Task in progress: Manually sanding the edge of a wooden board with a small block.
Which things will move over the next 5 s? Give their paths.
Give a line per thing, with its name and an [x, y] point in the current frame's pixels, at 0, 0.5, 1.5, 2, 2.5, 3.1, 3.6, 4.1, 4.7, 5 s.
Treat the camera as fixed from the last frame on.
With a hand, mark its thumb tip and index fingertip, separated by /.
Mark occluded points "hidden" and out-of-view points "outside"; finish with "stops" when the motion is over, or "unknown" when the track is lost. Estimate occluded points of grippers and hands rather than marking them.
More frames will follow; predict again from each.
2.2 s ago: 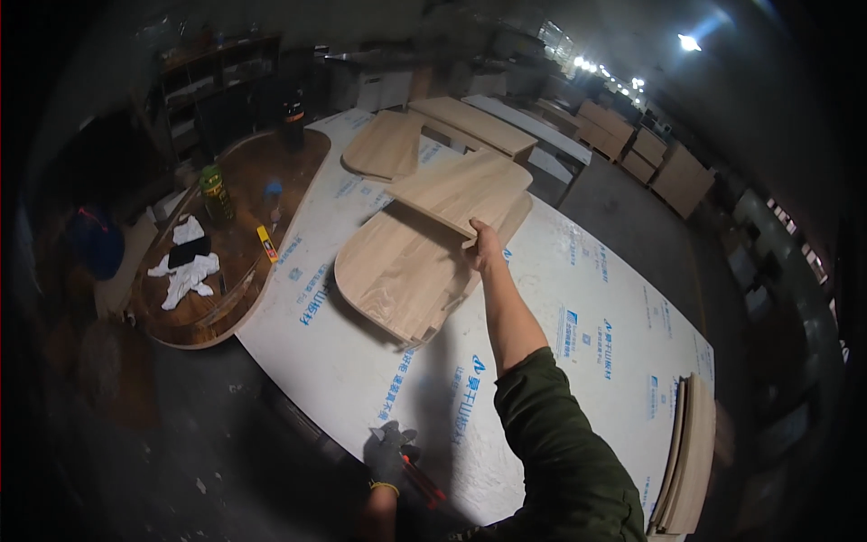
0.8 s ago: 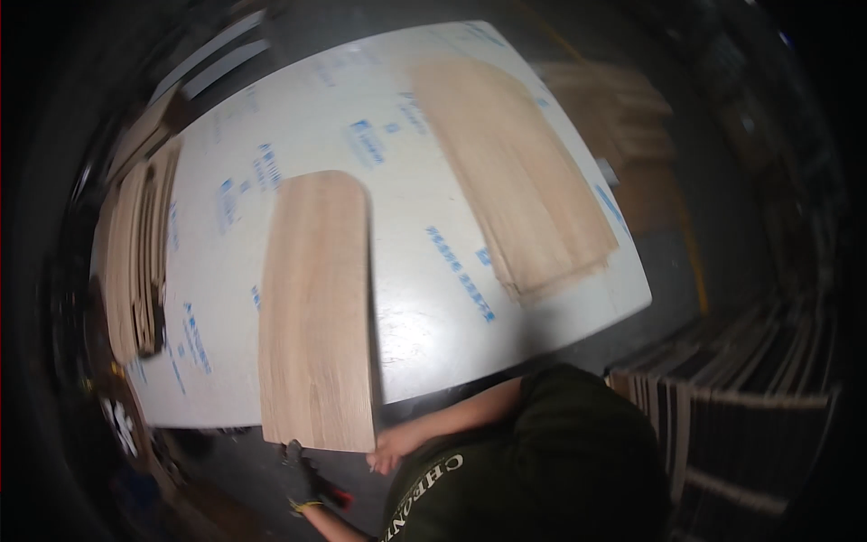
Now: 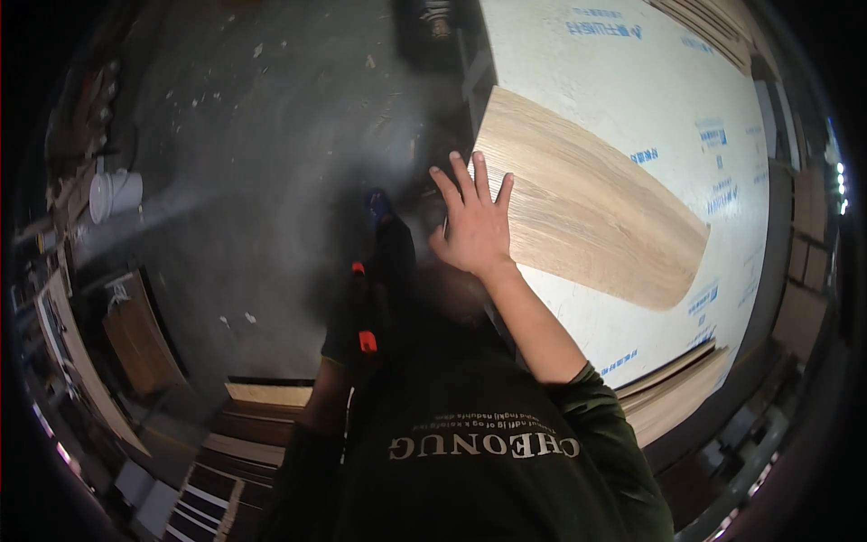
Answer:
wooden board with rounded corner: [589, 203] [564, 203] [553, 214] [551, 216] [562, 204] [618, 196] [639, 211] [579, 187] [561, 188] [581, 165]
orange and black utility knife: [362, 301] [414, 268] [431, 300] [428, 293] [431, 265] [480, 281] [428, 335] [435, 286] [336, 295] [377, 273]
left hand: [369, 285]/[378, 292] [408, 286]/[403, 261] [424, 311]/[414, 284] [426, 302]/[415, 283] [422, 246]/[445, 254] [472, 220]/[495, 227] [469, 377]/[490, 322] [454, 305]/[459, 281] [351, 289]/[370, 279] [379, 279]/[382, 272]
right hand: [441, 229]/[436, 174] [559, 171]/[596, 136] [565, 184]/[604, 154] [564, 187]/[602, 156] [569, 168]/[593, 145] [707, 182]/[675, 161] [604, 206]/[602, 197] [514, 282]/[504, 260] [426, 260]/[426, 255] [472, 220]/[447, 210]

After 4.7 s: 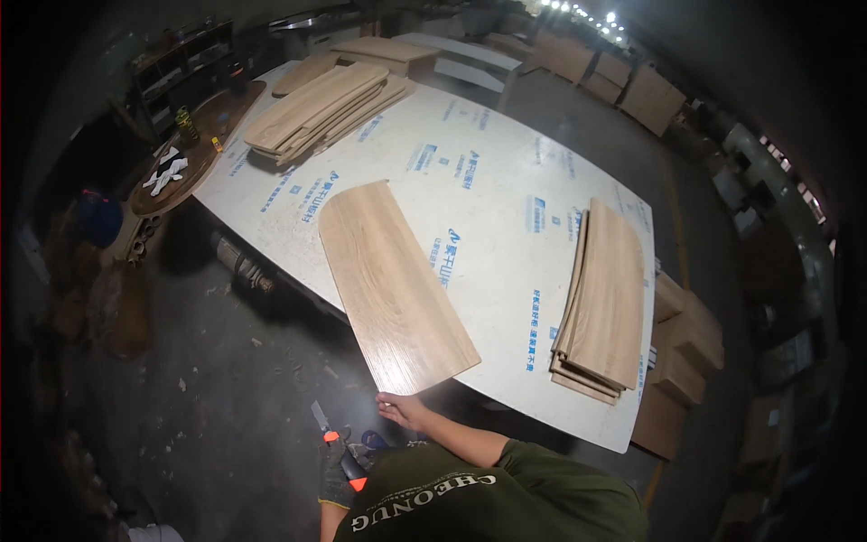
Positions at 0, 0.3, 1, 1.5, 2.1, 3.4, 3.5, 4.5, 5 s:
wooden board with rounded corner: [393, 285] [386, 263] [385, 276] [385, 277] [387, 281] [389, 286] [389, 286] [391, 282] [404, 322]
orange and black utility knife: [336, 444] [344, 412] [370, 401] [367, 405] [364, 405] [345, 350] [344, 349] [329, 287] [355, 368]
left hand: [338, 431]/[348, 423] [347, 413]/[348, 411] [371, 406]/[356, 393] [366, 411]/[354, 396] [364, 408]/[351, 394] [345, 354]/[337, 343] [343, 351]/[335, 341] [329, 289]/[322, 280] [355, 374]/[345, 360]
right hand: [378, 394]/[376, 393] [374, 349]/[359, 359] [381, 349]/[363, 366] [380, 350]/[363, 366] [379, 354]/[364, 366] [378, 359]/[365, 365] [378, 359]/[365, 365] [382, 367]/[368, 372] [451, 421]/[449, 434]

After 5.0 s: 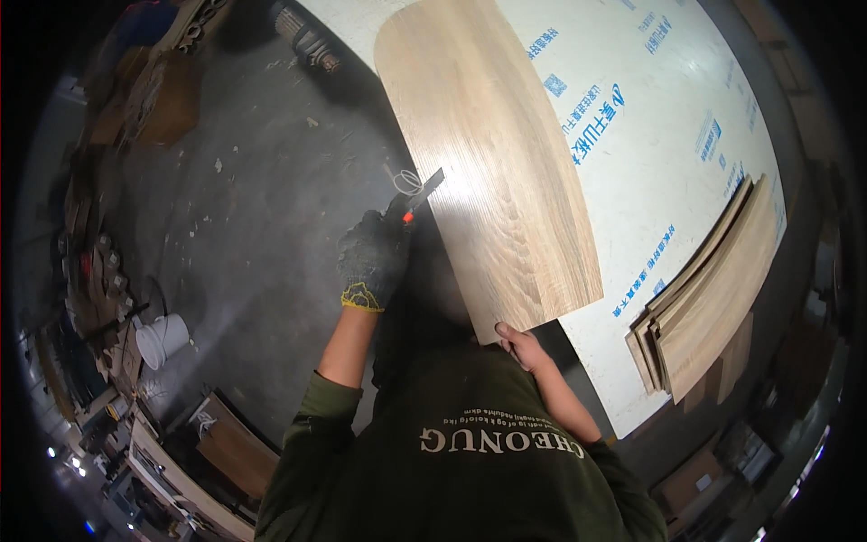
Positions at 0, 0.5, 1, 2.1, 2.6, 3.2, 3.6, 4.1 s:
wooden board with rounded corner: [494, 169] [494, 166] [496, 167] [477, 139] [466, 130] stops
orange and black utility knife: [408, 217] [396, 181] [375, 119] [350, 156] [349, 162] [330, 142] [321, 121] [316, 96]
left hand: [404, 226]/[397, 201] [397, 187]/[386, 167] [378, 124]/[367, 110] [351, 161]/[339, 150] [352, 167]/[337, 148] [331, 145]/[321, 129] [321, 126]/[314, 113] [314, 98]/[318, 77]
right hand: [496, 321]/[484, 328] [496, 322]/[494, 341] [500, 325]/[503, 349] [518, 112]/[535, 95] [516, 103]/[534, 90] [517, 102]/[535, 90] [517, 104]/[535, 93] [522, 108]/[539, 97]

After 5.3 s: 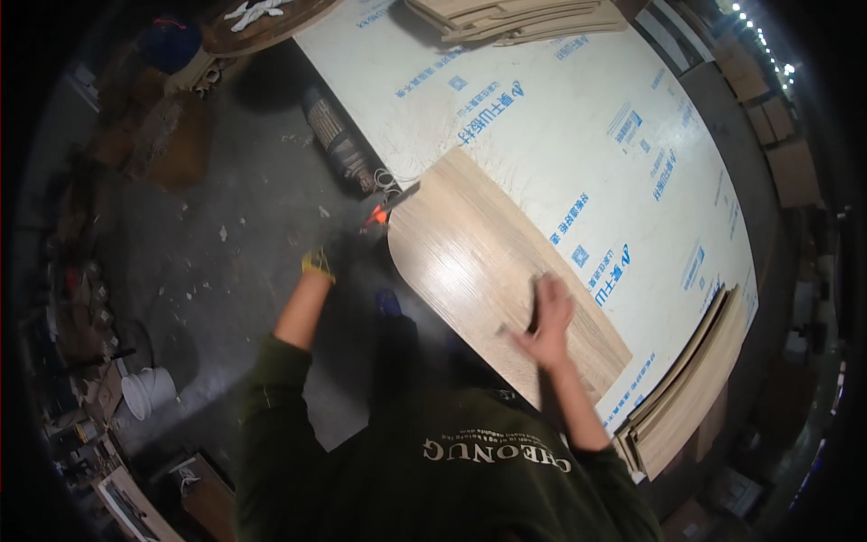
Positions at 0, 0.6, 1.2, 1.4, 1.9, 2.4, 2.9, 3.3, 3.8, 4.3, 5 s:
wooden board with rounded corner: [501, 271] [523, 286] [586, 294] [587, 295] [585, 295] [595, 297] [578, 303] [580, 306] [581, 305] [580, 301] [533, 274]
orange and black utility knife: [379, 214] [383, 349] [381, 395] [385, 406] [235, 487] [231, 489] [458, 396] [462, 396] [459, 400] [439, 368] [368, 322]
left hand: [380, 224]/[377, 202] [376, 354]/[385, 351] [391, 402]/[383, 380] [381, 419]/[372, 396] [233, 475]/[237, 473] [214, 473]/[222, 473] [458, 403]/[453, 378] [454, 404]/[447, 395] [456, 406]/[446, 400] [448, 376]/[443, 366] [380, 326]/[370, 309]
right hand: [502, 332]/[538, 279] [596, 338]/[579, 309] [458, 352]/[457, 320] [468, 348]/[463, 313] [468, 350]/[464, 313] [482, 338]/[482, 307] [600, 258]/[614, 233] [603, 261]/[616, 237] [603, 262]/[616, 237] [602, 260]/[614, 235] [492, 260]/[498, 222]

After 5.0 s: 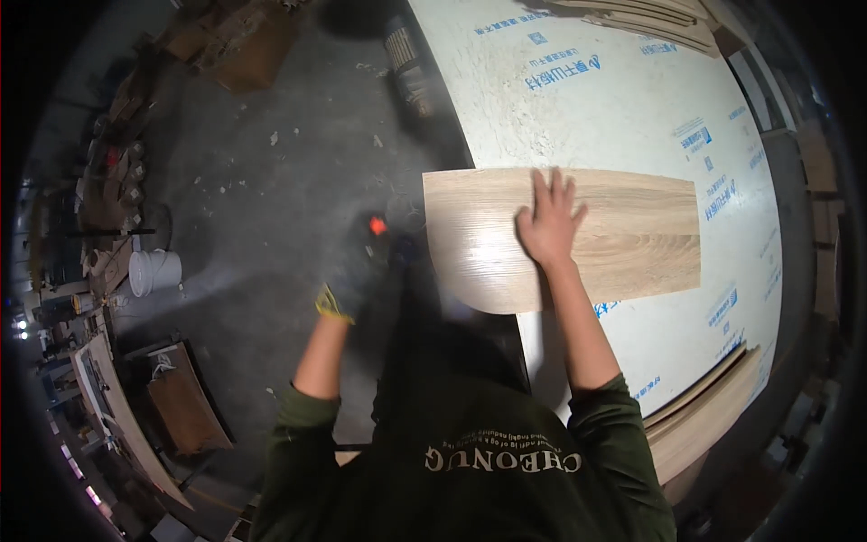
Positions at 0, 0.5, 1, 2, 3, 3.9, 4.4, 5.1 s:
wooden board with rounded corner: [562, 237] [554, 234] [559, 235] [559, 233] [558, 255] stops
orange and black utility knife: [377, 226] [404, 251] [396, 246] [383, 322] [355, 305] [357, 287] [359, 276] [365, 301]
left hand: [388, 233]/[383, 214] [409, 257]/[397, 234] [401, 250]/[387, 230] [382, 316]/[375, 309] [415, 261]/[413, 262] [431, 233]/[436, 216] [418, 240]/[432, 217] [441, 274]/[451, 255]
right hand: [524, 210]/[539, 173] [482, 173]/[488, 164] [480, 172]/[485, 164] [477, 182]/[486, 168] [490, 214]/[499, 199] stops

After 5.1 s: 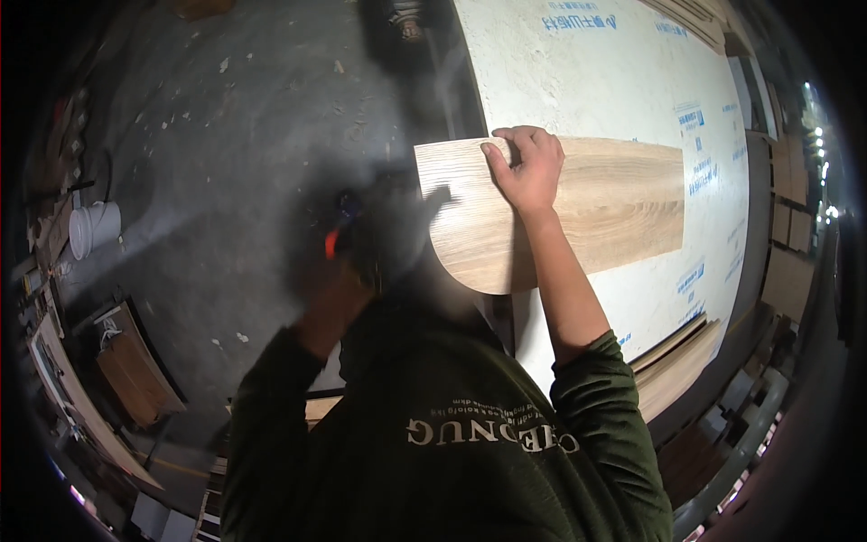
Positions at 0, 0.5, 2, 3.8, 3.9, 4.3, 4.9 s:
wooden board with rounded corner: [558, 210] [555, 205] [518, 183] [523, 159] [526, 160] [523, 167] [529, 129]
orange and black utility knife: [335, 241] [397, 269] [359, 213] [350, 161] [361, 181] hidden hidden
left hand: [426, 213]/[438, 191] [429, 200]/[442, 172] [368, 150]/[368, 133] [439, 105]/[442, 86] [446, 128]/[448, 110] [430, 158]/[434, 141] [465, 131]/[485, 113]
right hand: [491, 151]/[502, 138] [573, 170]/[600, 155] [539, 160]/[582, 142] [543, 182]/[589, 162] [544, 183]/[591, 164] [569, 238]/[605, 211] [560, 214]/[598, 197]

